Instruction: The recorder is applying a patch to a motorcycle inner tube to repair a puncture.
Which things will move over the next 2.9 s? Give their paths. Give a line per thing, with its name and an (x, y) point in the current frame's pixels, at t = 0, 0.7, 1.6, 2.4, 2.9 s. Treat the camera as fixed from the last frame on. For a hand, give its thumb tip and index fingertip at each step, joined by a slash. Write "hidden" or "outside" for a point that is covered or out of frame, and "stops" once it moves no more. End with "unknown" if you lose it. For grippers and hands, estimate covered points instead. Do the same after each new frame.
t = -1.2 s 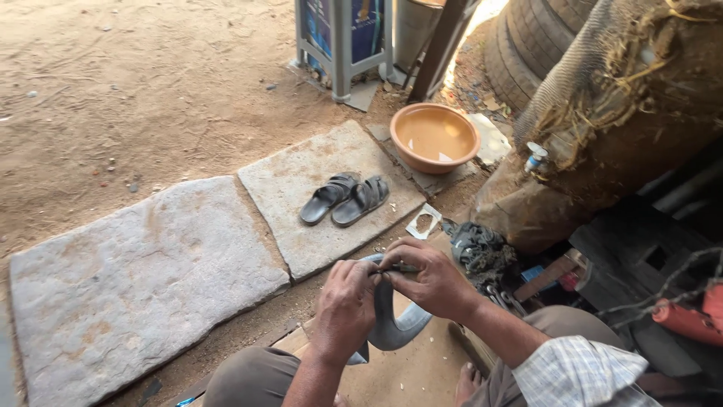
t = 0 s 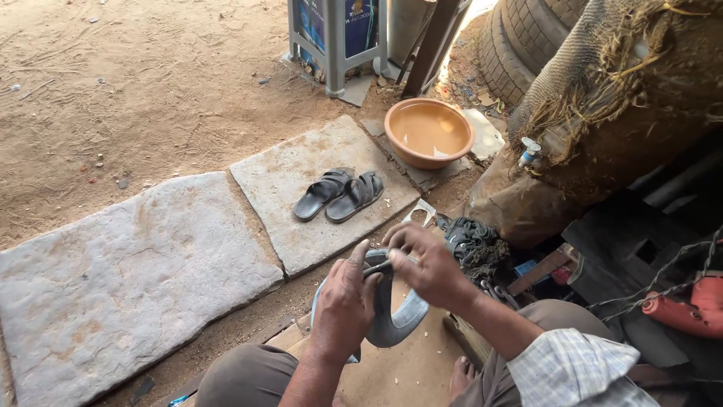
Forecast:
dark grey rubber inner tube: (384, 317) (378, 313) (394, 306) (383, 309) (383, 294)
left hand: (377, 278)/(365, 239) (367, 270)/(357, 238) (374, 276)/(362, 250) (362, 269)/(358, 257) (335, 254)/(359, 288)
right hand: (387, 259)/(390, 258) (378, 253)/(378, 266) (386, 259)/(372, 257) (379, 268)/(367, 264) (395, 241)/(380, 248)

